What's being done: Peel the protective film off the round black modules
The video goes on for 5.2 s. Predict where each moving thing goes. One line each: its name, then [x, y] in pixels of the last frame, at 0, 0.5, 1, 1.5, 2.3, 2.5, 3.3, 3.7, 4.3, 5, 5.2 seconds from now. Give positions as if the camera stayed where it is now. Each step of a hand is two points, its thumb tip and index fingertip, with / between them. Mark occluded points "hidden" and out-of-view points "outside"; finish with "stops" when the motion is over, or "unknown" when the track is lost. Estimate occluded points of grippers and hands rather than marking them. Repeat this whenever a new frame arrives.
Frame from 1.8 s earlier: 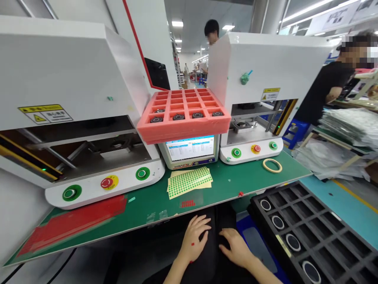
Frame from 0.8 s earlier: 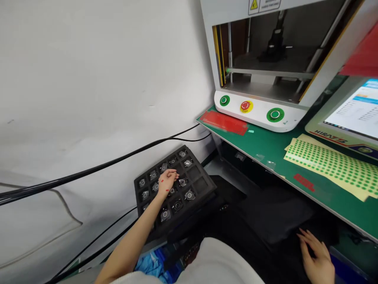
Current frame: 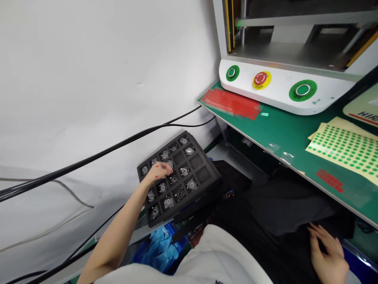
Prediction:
round black watch module: [174, 179] [173, 177] [308, 246] outside [371, 245] [368, 245] [330, 254] [329, 251] [316, 210] [314, 206] [313, 206]
left hand: [174, 167]/[171, 170] [177, 176]/[171, 177] [326, 264]/[310, 256] outside [353, 239]/[376, 232] [352, 241]/[377, 233] [320, 261]/[349, 244] [323, 257]/[349, 243] [315, 220]/[331, 181] [307, 211]/[329, 179] [307, 212]/[328, 179]
right hand: [311, 237]/[308, 230] [310, 235]/[307, 229] [322, 260]/[313, 238] outside outside outside outside outside [351, 196]/[345, 195] [341, 188]/[338, 190] [341, 187]/[339, 186]

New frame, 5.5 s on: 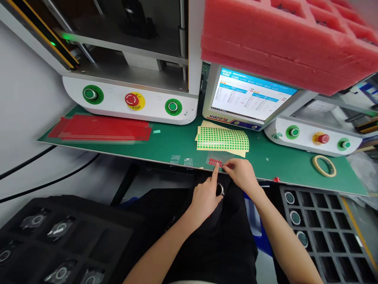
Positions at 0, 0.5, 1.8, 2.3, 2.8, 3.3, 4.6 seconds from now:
round black watch module: [219, 189] [225, 200] [275, 258] [258, 231] [251, 236] [272, 250] outside
left hand: [218, 196]/[217, 164] [224, 207]/[219, 178] [247, 261]/[257, 228] [235, 216]/[251, 218] [235, 217]/[241, 232] [250, 245]/[261, 240] [263, 255]/outside
right hand: [225, 167]/[223, 170] [240, 177]/[241, 182] [267, 261]/[262, 244] [275, 221]/[274, 225] [270, 227]/[272, 229] [258, 243]/[246, 225] outside/[283, 277]

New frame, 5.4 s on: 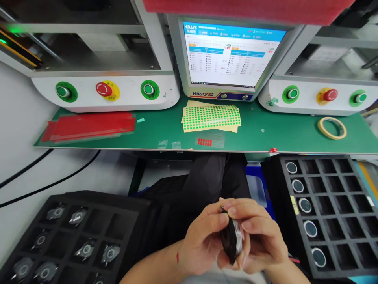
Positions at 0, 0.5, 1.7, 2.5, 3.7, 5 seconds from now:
round black watch module: [232, 237] [226, 228] [248, 135] stops
round black watch module: [99, 280] [99, 280] [99, 280] [99, 280] [80, 281] [220, 219]
left hand: [228, 213]/[242, 236] [223, 202]/[235, 212] [203, 158]/[204, 192] [196, 159]/[202, 192] [94, 271]/outside [226, 235]/[222, 202]
right hand: [230, 267]/[246, 227] [223, 254]/[238, 217] [201, 214]/[200, 213] [205, 231]/[198, 237] [195, 232]/[188, 239] [224, 232]/[227, 234]

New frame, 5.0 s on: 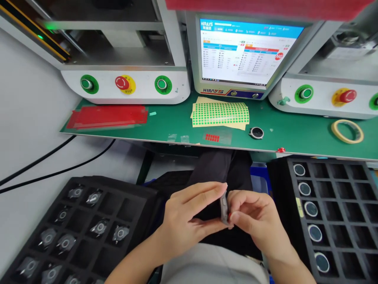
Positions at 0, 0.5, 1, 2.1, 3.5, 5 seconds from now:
round black watch module: [224, 207] [228, 207] [230, 203] [228, 200] [227, 220] [224, 195]
left hand: [230, 223]/[228, 190] [233, 222]/[233, 192] [233, 217]/[234, 182] [226, 204]/[238, 200] [222, 193]/[236, 217] [219, 181]/[231, 197]
right hand: [228, 218]/[231, 221] [229, 217]/[234, 219] [234, 209]/[234, 196] [230, 201]/[225, 182] [228, 252]/[250, 204] [219, 222]/[246, 191]

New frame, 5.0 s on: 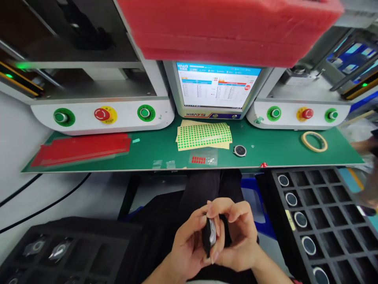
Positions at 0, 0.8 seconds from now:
round black watch module: [240, 151] [213, 140]
left hand: [206, 215]/[217, 234] [199, 161]/[200, 164]
right hand: [208, 267]/[232, 224] [212, 144]/[210, 136]

